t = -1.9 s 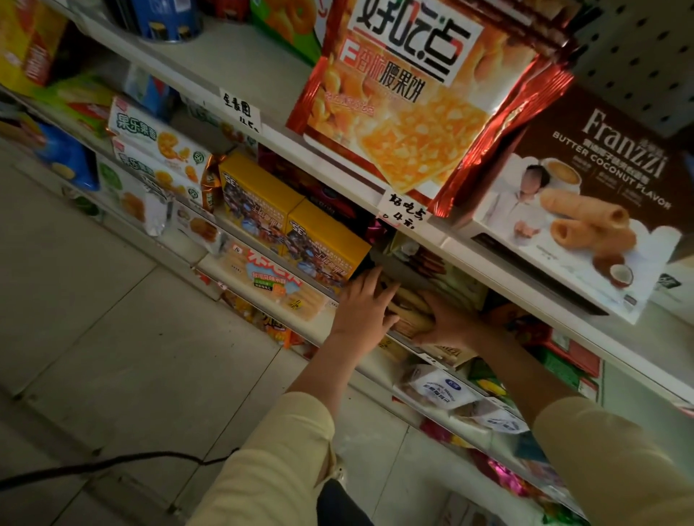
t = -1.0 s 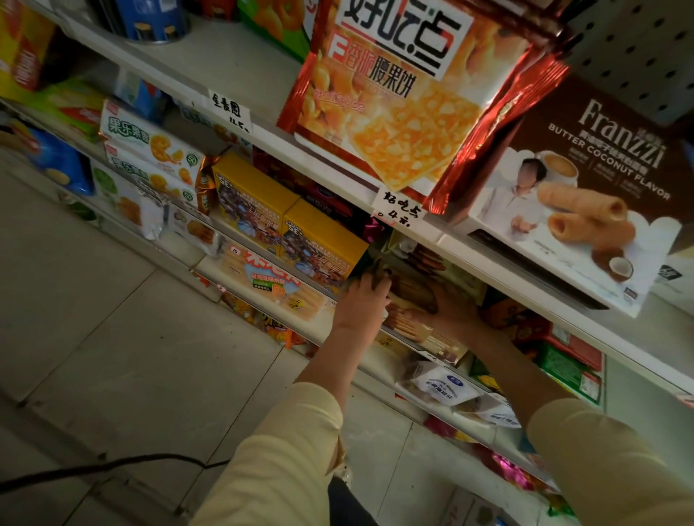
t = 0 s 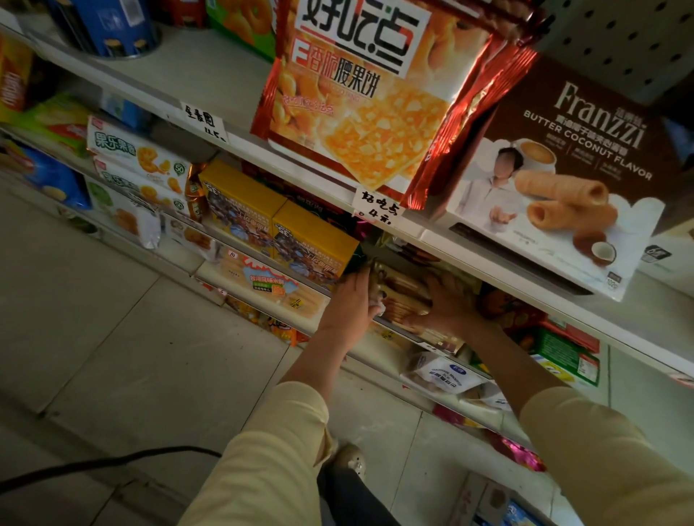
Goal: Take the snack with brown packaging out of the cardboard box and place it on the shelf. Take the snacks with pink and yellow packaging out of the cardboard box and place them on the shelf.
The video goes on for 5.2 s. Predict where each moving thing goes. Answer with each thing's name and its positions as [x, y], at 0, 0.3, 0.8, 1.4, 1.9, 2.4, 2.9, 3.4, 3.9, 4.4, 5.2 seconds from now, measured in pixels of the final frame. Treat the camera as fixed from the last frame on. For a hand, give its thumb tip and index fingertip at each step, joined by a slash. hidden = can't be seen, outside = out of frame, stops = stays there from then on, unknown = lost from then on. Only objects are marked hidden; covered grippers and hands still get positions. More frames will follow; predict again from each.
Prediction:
brown Franzzi snack pack: [412, 305] [415, 303] [421, 279] [420, 274] [424, 280] [424, 280] hidden hidden hidden hidden hidden
left hand: [380, 303]/[366, 262] [381, 325]/[376, 278] [398, 305]/[400, 288] [389, 299]/[390, 283] [437, 304]/[433, 301] [656, 423]/[635, 402] outside outside outside outside outside
right hand: [403, 322]/[421, 275] [403, 316]/[426, 272] [406, 303]/[437, 255] [415, 307]/[435, 253] [443, 319]/[439, 296] [640, 434]/[635, 412] outside outside outside outside outside

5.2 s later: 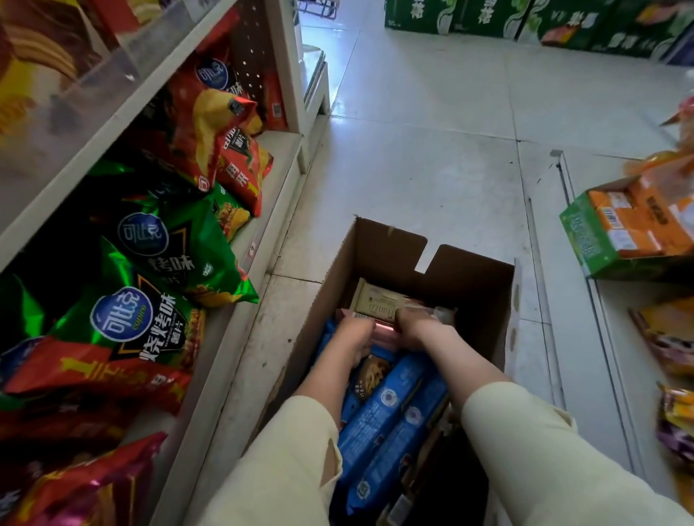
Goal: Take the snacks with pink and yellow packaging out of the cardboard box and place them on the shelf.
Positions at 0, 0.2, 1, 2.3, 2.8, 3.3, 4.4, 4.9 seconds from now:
pink Franzzi snack pack: [382, 333] [389, 334] [407, 319] [411, 322] [421, 325] [492, 155] hidden hidden
pale yellow Franzzi snack pack: [397, 307] [397, 307] hidden [425, 318] [429, 311] [455, 274] hidden hidden
left hand: [372, 323]/[369, 320] [377, 325]/[372, 319] [401, 293]/[396, 298] [411, 314]/[401, 317] [411, 315]/[402, 317] [452, 289]/[432, 274] unknown
right hand: [394, 332]/[402, 322] [396, 336]/[403, 316] [409, 316]/[408, 298] [432, 329]/[441, 307] [425, 331]/[443, 308] [439, 293]/[478, 285] unknown

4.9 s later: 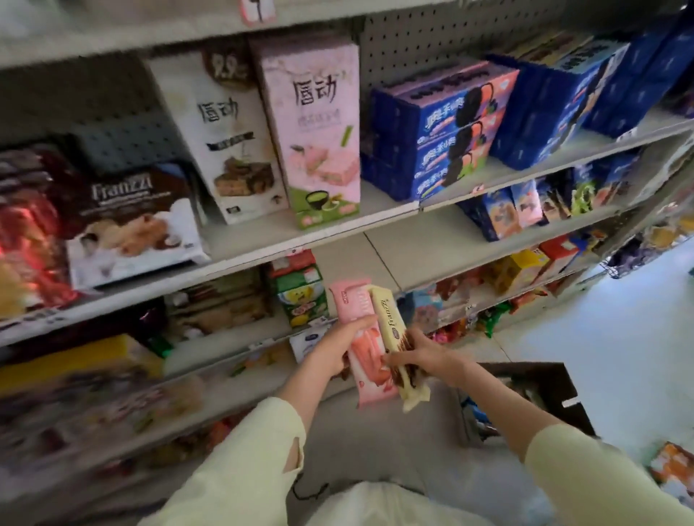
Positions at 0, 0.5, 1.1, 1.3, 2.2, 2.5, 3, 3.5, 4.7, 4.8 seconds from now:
pink Franzzi snack pack: [363, 342] [243, 397] [140, 421] [136, 409] [128, 398] [143, 399] [143, 393] [159, 356] [171, 357] [178, 355]
pale yellow Franzzi snack pack: [398, 345] [282, 368] [175, 339] [173, 333] [210, 327] [201, 326] [198, 328] [203, 307] [186, 295] [188, 294]
left hand: [380, 321]/[378, 323] [260, 361]/[260, 371] [168, 392]/[172, 392] [167, 383]/[172, 377] [147, 366]/[150, 368] [158, 366]/[164, 373] [159, 367]/[162, 368] [164, 334]/[162, 335] [172, 333]/[170, 334] [175, 335]/[176, 335]
right hand: [381, 361]/[393, 340] [267, 390]/[287, 362] [176, 363]/[178, 361] [175, 358]/[174, 355] [219, 330]/[219, 333] [209, 335]/[207, 332] [213, 337]/[206, 336] [214, 309]/[208, 308] [199, 295]/[192, 293] [202, 298]/[197, 300]

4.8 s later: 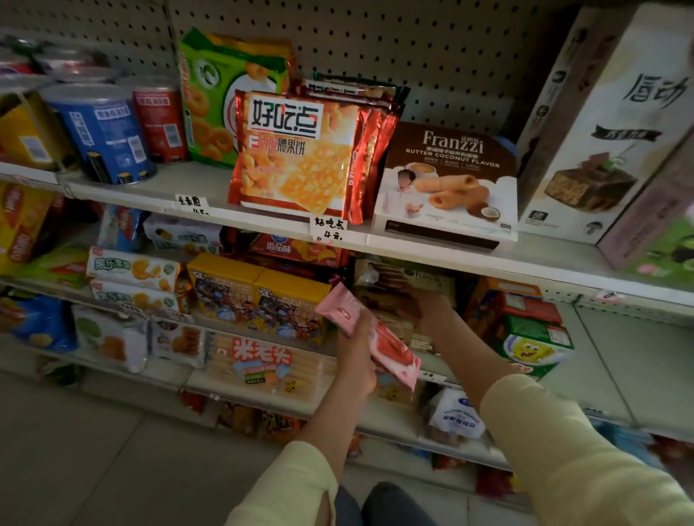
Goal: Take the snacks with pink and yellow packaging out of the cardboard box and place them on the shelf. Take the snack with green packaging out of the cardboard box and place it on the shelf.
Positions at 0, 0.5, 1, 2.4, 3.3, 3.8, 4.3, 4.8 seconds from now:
pink Franzzi snack pack: [371, 335] [384, 331] [388, 340] stops
left hand: [373, 313]/[368, 314] [389, 313]/[386, 316] [371, 327]/[354, 314] [585, 453]/[565, 453] outside outside outside outside
right hand: [407, 292]/[402, 291] [389, 355]/[391, 322] [398, 358]/[399, 323] [588, 462]/[585, 463] outside outside outside outside

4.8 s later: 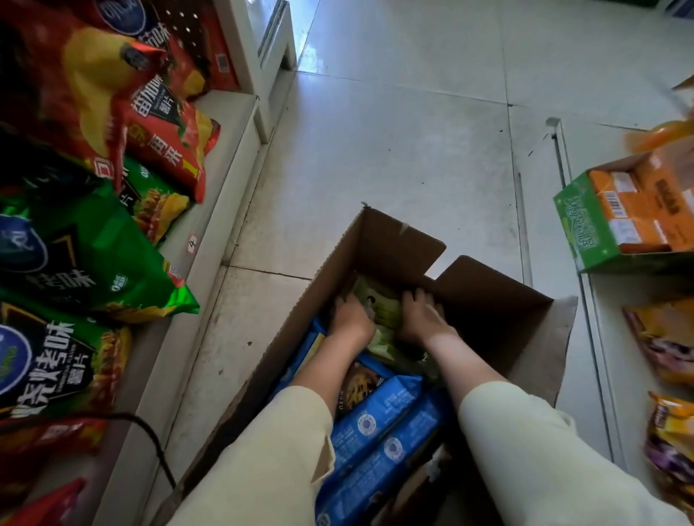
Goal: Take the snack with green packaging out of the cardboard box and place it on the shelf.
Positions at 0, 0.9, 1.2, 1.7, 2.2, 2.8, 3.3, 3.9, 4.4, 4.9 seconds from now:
green Franzzi snack pack: [384, 307] [387, 319] [388, 333] [393, 314] [656, 183] hidden hidden hidden hidden hidden
green Franzzi snack pack: [395, 349] [395, 349] [407, 357] [404, 353] [542, 408] hidden hidden hidden hidden hidden
left hand: [368, 318]/[348, 294] [367, 323]/[363, 296] [364, 335]/[366, 295] [376, 323]/[366, 299] [447, 331]/[406, 285] unknown
right hand: [400, 333]/[406, 292] [394, 331]/[406, 285] [411, 362]/[440, 311] [404, 366]/[417, 356] [451, 367]/[459, 358] unknown

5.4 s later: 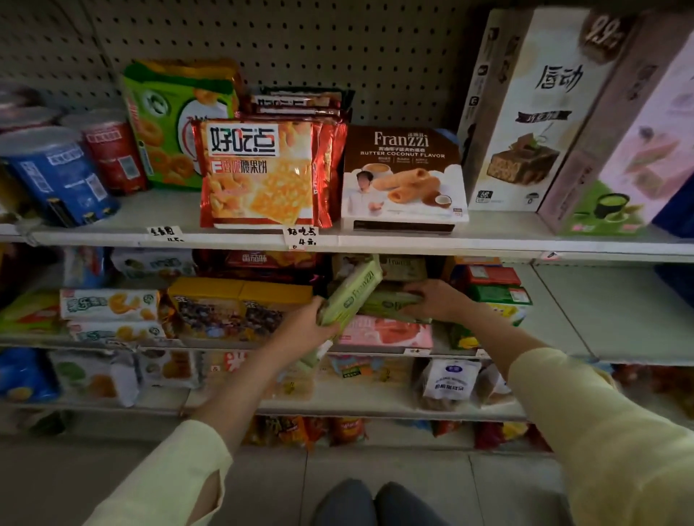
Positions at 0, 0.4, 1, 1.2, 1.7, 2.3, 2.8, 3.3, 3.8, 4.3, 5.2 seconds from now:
green Franzzi snack pack: [340, 308] [356, 297] [361, 288] [357, 281] [346, 279] [347, 279] [349, 273] [360, 275] [386, 288] [383, 293] [377, 291]
green Franzzi snack pack: [390, 304] [389, 298] [389, 292] [387, 284] [382, 262] [382, 250] [378, 245] hidden hidden hidden hidden
left hand: [341, 324]/[334, 312] [356, 315]/[343, 305] [359, 304]/[345, 293] [359, 292]/[345, 284] [354, 274]/[340, 270] [355, 267]/[343, 263] [355, 271]/[340, 269] [358, 272]/[352, 263] [367, 287]/[374, 269] [351, 313]/[377, 281] [429, 347]/[430, 339]
right hand: [401, 309]/[402, 289] [395, 299]/[393, 282] [396, 311]/[390, 270] [395, 301]/[393, 264] [396, 277]/[391, 244] [392, 255]/[393, 247] [386, 255]/[378, 243] [379, 265]/[378, 245] [404, 277]/[417, 263] [398, 312]/[410, 277] [442, 348]/[437, 343]

